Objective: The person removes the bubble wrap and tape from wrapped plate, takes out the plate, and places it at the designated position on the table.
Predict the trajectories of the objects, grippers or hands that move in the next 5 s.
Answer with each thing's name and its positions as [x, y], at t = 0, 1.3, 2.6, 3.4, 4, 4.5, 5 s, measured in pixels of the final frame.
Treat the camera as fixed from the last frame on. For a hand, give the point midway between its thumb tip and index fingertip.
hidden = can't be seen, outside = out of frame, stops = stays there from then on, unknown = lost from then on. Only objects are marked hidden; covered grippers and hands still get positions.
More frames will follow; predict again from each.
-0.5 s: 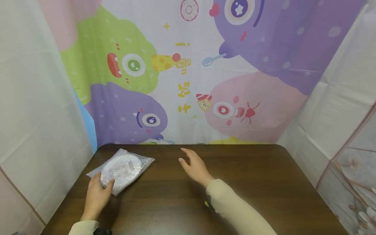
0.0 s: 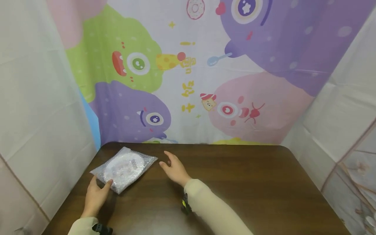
white printed plate: [124, 169] [124, 169] [134, 171] [141, 174] [145, 175] [146, 175] [149, 176]
clear bubble wrap sheet: [124, 170] [124, 169] [134, 172] [142, 174] [145, 175] [146, 176] [149, 176]
left hand: [106, 174] [112, 177] [121, 179] [126, 180] [129, 181] [130, 181] [132, 181]
right hand: [162, 154] [134, 171] [147, 174] [154, 177] [167, 167] [172, 165] [173, 168]

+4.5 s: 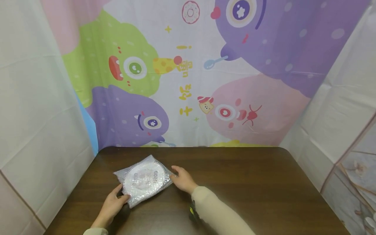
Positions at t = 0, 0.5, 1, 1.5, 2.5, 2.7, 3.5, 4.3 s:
white printed plate: [144, 180] [147, 180] [152, 180] [161, 180] [178, 180] [181, 181] [192, 183] [195, 183]
clear bubble wrap sheet: [144, 180] [147, 181] [152, 181] [161, 181] [178, 181] [181, 181] [193, 184] [196, 184]
left hand: [127, 186] [130, 186] [135, 185] [143, 184] [159, 183] [162, 183] [173, 184] [177, 183]
right hand: [170, 168] [172, 172] [176, 174] [184, 175] [200, 178] [203, 179] [215, 183] [217, 182]

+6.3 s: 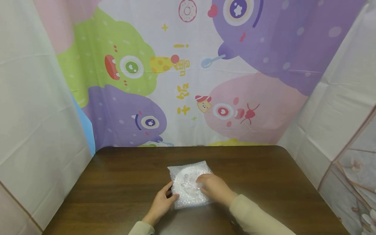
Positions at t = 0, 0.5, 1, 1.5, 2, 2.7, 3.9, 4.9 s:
right hand: [197, 182] [196, 184] [195, 182] [195, 185] [195, 191] [195, 194] [198, 195] [195, 188]

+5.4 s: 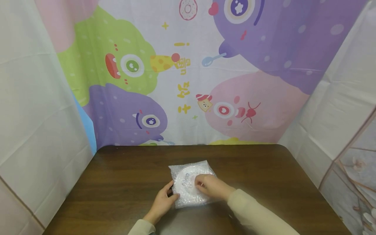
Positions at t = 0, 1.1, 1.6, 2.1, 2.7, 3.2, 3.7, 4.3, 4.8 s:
right hand: [195, 184] [196, 175] [195, 178] [194, 179] [194, 176] [199, 165] [198, 161] [194, 159] [190, 159]

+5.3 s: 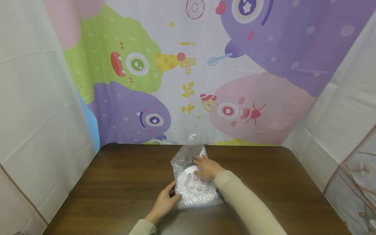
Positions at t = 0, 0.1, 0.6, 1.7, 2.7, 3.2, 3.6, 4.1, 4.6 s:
clear bubble wrap sheet: [196, 179] [196, 179] [197, 180] [198, 180] [199, 181] [199, 181] [199, 181] [199, 182] [198, 186]
right hand: [192, 164] [192, 164] [196, 162] [202, 175] [204, 173] [206, 175] [210, 181] [212, 195] [213, 209]

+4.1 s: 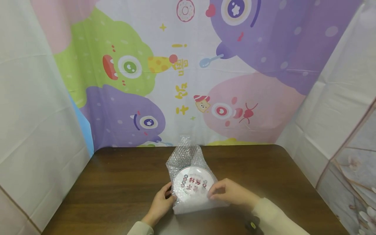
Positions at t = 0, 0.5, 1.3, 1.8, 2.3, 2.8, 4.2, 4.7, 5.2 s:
clear bubble wrap sheet: [194, 183] [194, 187] [195, 190] [195, 190] [196, 190] [196, 190] [198, 188] stops
right hand: [207, 195] [209, 209] [205, 217] [203, 199] [202, 175] [204, 172] [218, 162] [226, 163] [230, 165]

